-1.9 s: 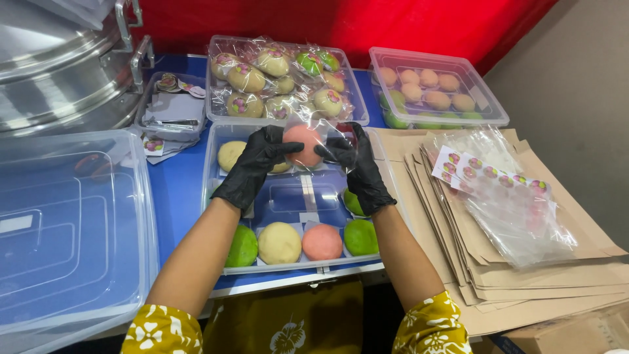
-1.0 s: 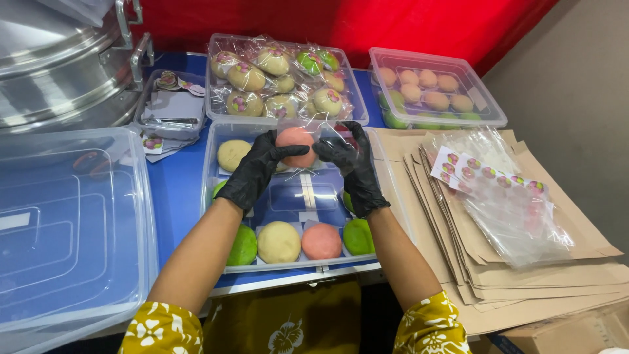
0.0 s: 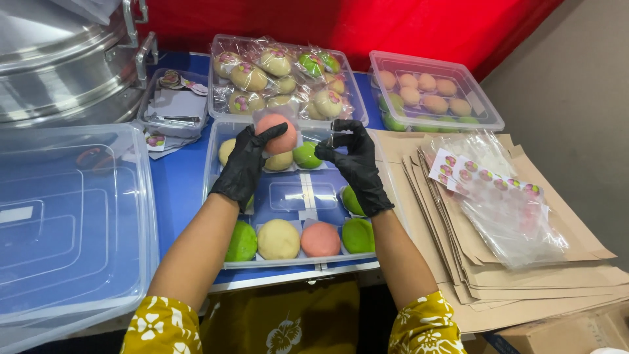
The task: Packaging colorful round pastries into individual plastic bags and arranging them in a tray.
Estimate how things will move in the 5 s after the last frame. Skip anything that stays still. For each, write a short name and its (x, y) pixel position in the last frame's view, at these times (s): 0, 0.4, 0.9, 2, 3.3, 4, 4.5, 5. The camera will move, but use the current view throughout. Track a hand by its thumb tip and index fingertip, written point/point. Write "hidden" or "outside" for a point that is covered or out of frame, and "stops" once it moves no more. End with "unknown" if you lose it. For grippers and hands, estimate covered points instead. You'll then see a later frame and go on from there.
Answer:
pink round pastry in a clear plastic bag: (276, 133) (277, 129) (288, 144) (282, 127) (306, 131) (300, 150) (310, 137) (314, 133)
left hand: (278, 130)/(280, 133) (278, 126)/(272, 129) (294, 146)/(282, 138) (288, 125)/(277, 117) (277, 119)/(280, 109) (198, 97)/(199, 89) (187, 83)/(185, 78) (191, 90)/(186, 80)
right hand: (313, 154)/(334, 124) (349, 130)/(369, 113) (321, 153)/(324, 142) (369, 125)/(386, 107) (306, 145)/(325, 125) (301, 165)/(320, 135) (314, 153)/(328, 130) (315, 148)/(328, 132)

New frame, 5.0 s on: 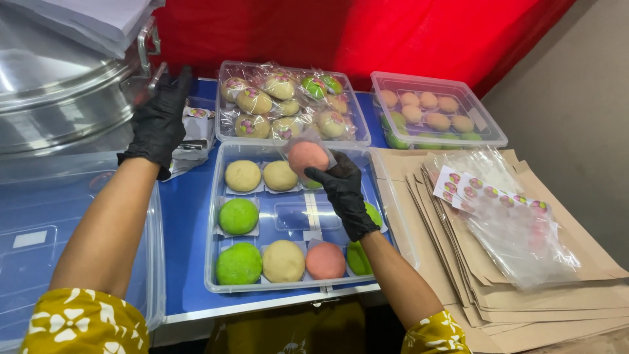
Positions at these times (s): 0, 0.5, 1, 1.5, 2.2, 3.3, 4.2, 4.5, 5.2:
pink round pastry in a clear plastic bag: (308, 157) (319, 150) (309, 152) (282, 142) (299, 155) (303, 170) (290, 156) (286, 151) (311, 144)
round colorful label sticker: hidden hidden (314, 164) (292, 149) (351, 131) (306, 168) (287, 152) (283, 147) (309, 146)
left hand: (190, 117)/(185, 107) (276, 139)/(270, 131) (315, 165)/(308, 157) (295, 161)/(290, 143) (295, 144)/(295, 160) (284, 157)/(304, 180) (266, 155)/(285, 155) (267, 156)/(284, 160) (292, 158)/(281, 134)
right hand: (308, 172)/(322, 156) (320, 160)/(334, 145) (312, 163)/(326, 142) (320, 159)/(341, 145) (351, 129)/(369, 120) (309, 169)/(313, 154) (358, 132)/(342, 122) (345, 131)/(363, 110) (334, 134)/(340, 113)

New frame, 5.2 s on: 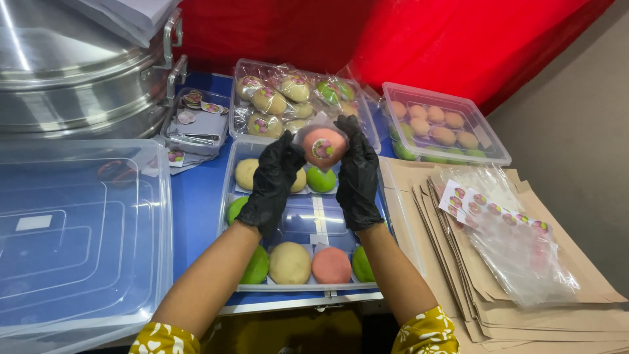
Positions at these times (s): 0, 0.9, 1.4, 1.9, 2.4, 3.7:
pink round pastry in a clear plastic bag: (323, 147) (313, 164) (313, 164) (311, 164) (311, 162) (300, 178)
round colorful label sticker: (321, 148) (310, 169) (313, 168) (310, 171) (311, 169) (299, 183)
left hand: (302, 160)/(293, 134) (285, 137)/(278, 135) (281, 131)/(288, 137) (283, 129)/(291, 138) (282, 129)/(291, 135) (294, 142)/(287, 142)
right hand: (349, 138)/(357, 118) (344, 146)/(341, 137) (342, 142)/(351, 134) (348, 140)/(372, 127) (334, 149)/(340, 132) (314, 179)/(316, 166)

